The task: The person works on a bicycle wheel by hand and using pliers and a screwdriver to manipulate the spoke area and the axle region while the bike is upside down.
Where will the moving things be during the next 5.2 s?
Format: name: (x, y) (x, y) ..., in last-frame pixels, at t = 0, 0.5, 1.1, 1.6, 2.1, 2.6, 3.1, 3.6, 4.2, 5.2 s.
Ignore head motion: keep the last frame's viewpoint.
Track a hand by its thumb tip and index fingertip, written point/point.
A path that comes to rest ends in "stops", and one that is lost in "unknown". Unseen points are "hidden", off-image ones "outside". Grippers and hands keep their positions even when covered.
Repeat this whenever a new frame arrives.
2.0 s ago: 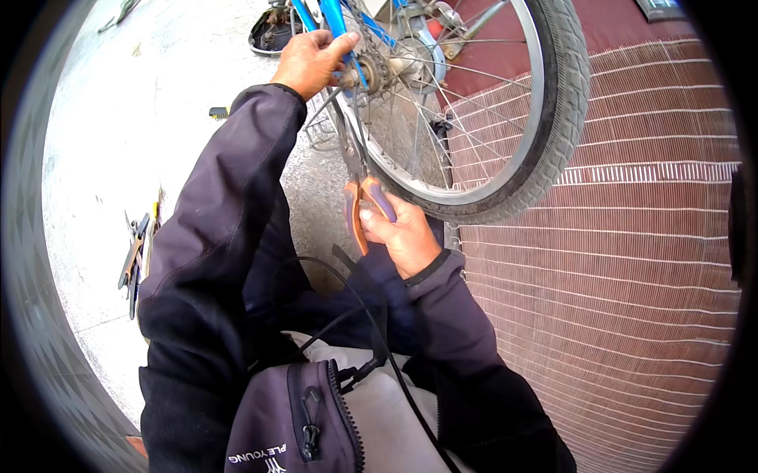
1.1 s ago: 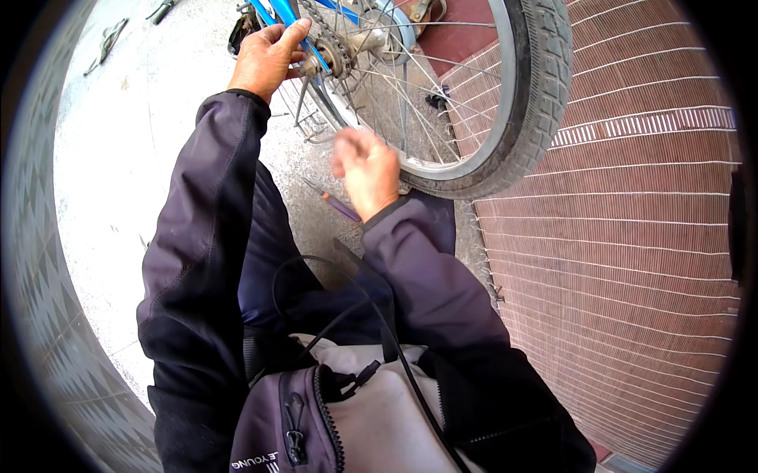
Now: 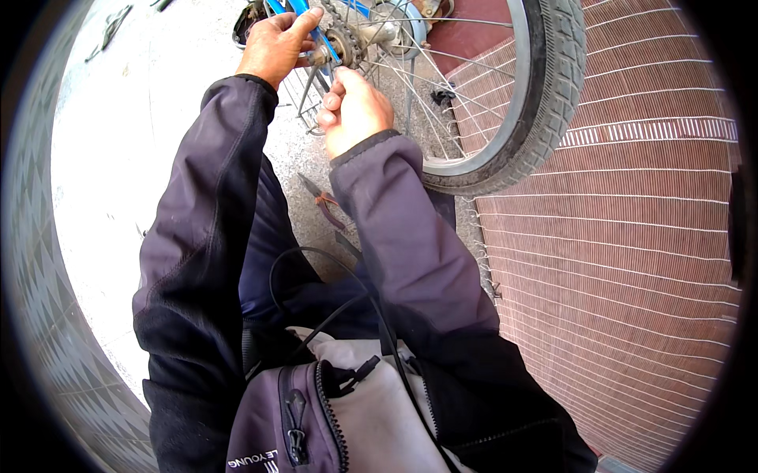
needle-nose pliers with purple and orange handles: (322, 200) (322, 200) (320, 198) (317, 206) (340, 199) (381, 145) (369, 139) (365, 135) stops
left hand: (323, 13)/(309, 18) (313, 15)/(303, 19) (322, 14)/(316, 24) (311, 14)/(309, 27) (305, 16)/(299, 27) (312, 13)/(309, 22) stops
right hand: (342, 69)/(342, 79) (340, 120)/(332, 128) (325, 211)/(337, 203) (326, 227)/(336, 216) (344, 231)/(333, 216) (391, 193)/(386, 151) (383, 191)/(374, 154) (380, 184)/(369, 146) (381, 171)/(377, 143) (363, 166)/(366, 153)

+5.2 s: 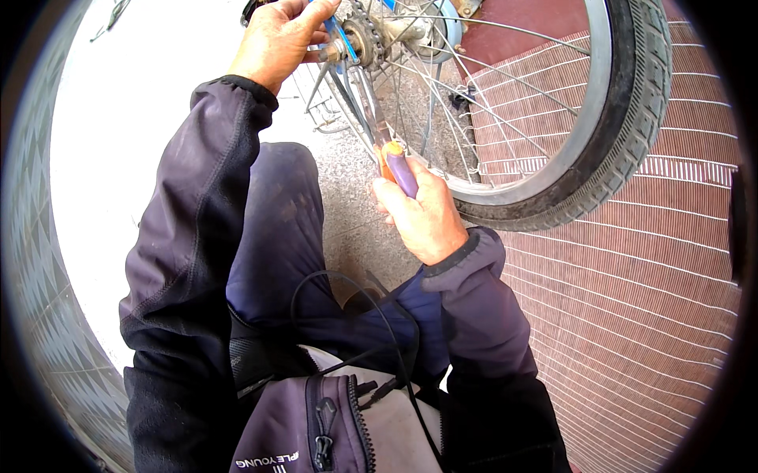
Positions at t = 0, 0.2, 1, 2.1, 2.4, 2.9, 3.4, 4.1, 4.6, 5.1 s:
left hand: (333, 0)/(328, 8) (332, 2)/(327, 8) outside/(331, 6) outside/(336, 17) stops
right hand: (377, 181)/(380, 164) (378, 179)/(369, 175) (387, 182)/(391, 153) (387, 184)/(398, 155) (388, 182)/(396, 155) (383, 182)/(371, 170) (390, 190)/(379, 172) (402, 184)/(414, 152) (396, 182)/(403, 151) (389, 177)/(394, 154)

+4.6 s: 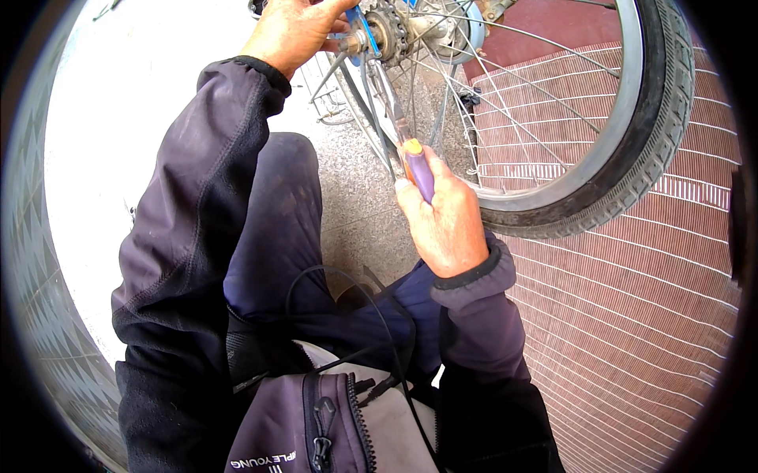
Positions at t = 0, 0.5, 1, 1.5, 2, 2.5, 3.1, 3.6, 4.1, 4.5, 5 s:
right hand: (406, 182)/(414, 150) (400, 176)/(405, 152) (398, 181)/(384, 169) (401, 185)/(393, 170) (401, 186)/(405, 155) (406, 192)/(408, 157) (403, 187)/(406, 150) (405, 189)/(406, 153) (403, 183)/(407, 152) (392, 181)/(391, 163) (389, 175)/(384, 175)

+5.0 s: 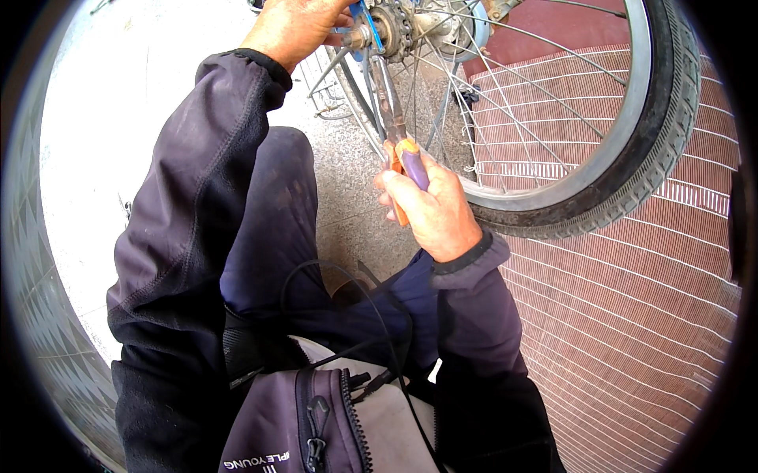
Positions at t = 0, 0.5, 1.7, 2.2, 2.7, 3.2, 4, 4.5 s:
needle-nose pliers with purple and orange handles: (399, 142) (394, 142) (408, 142) (409, 142) (395, 144) (409, 153) (400, 149) (405, 156)
right hand: (390, 173)/(384, 172) (390, 173)/(371, 165) (398, 174)/(408, 146) (398, 170)/(404, 151) (395, 173)/(375, 162) (406, 182)/(390, 173) (396, 179)/(383, 163) (410, 182)/(375, 173)

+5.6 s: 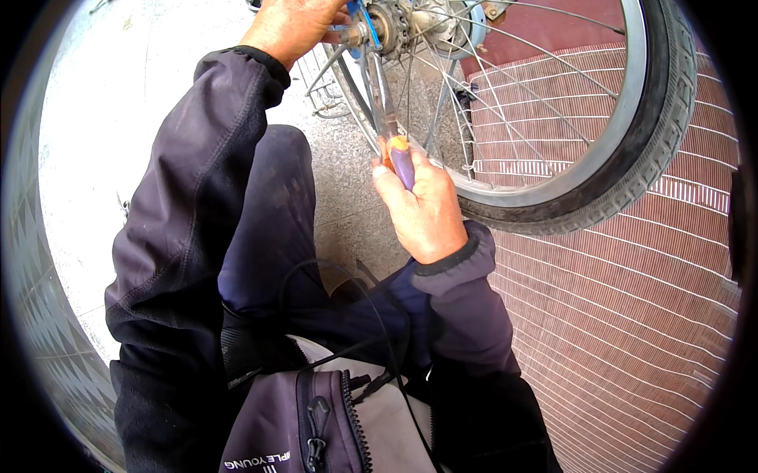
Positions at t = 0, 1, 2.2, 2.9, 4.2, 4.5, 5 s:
needle-nose pliers with purple and orange handles: (394, 140) (386, 138) (393, 135) (376, 149) (368, 198) (377, 194) (391, 175)
left hand: outside/(357, 3) outside/(350, 8) outside/(350, 7) outside/(352, 7) outside outside outside
right hand: (380, 168)/(381, 149) (378, 166)/(374, 154) (380, 161)/(383, 143) (369, 175)/(367, 166) (355, 244)/(351, 206) (370, 249)/(363, 239) (380, 227)/(375, 192)

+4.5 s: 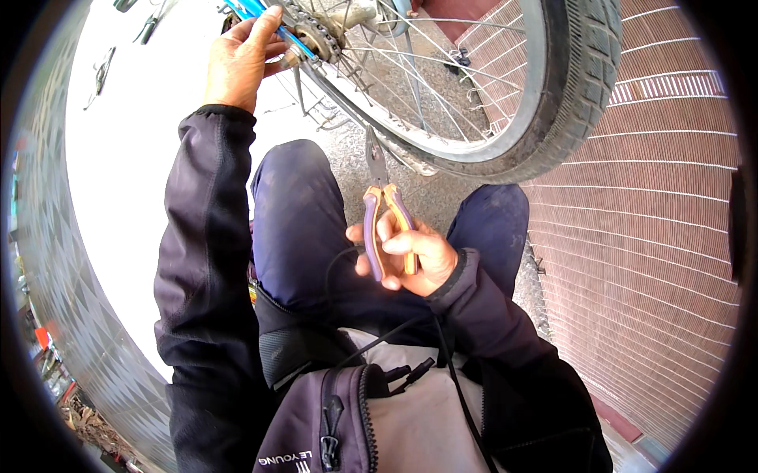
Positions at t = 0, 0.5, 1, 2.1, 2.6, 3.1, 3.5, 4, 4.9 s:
needle-nose pliers with purple and orange handles: (381, 189) (390, 167) (396, 129) (389, 121) (385, 124) (382, 124) (379, 125) (368, 131) (367, 132)
left hand: (274, 14)/(277, 22) (282, 11)/(279, 18) (285, 10)/(293, 29) stops
right hand: (390, 244)/(380, 236) (395, 220)/(381, 188) (405, 181)/(406, 139) (402, 168)/(401, 128) (398, 165)/(400, 137) (393, 164)/(395, 150) (387, 171)/(385, 164) (377, 179)/(369, 174) (373, 167)/(362, 156)

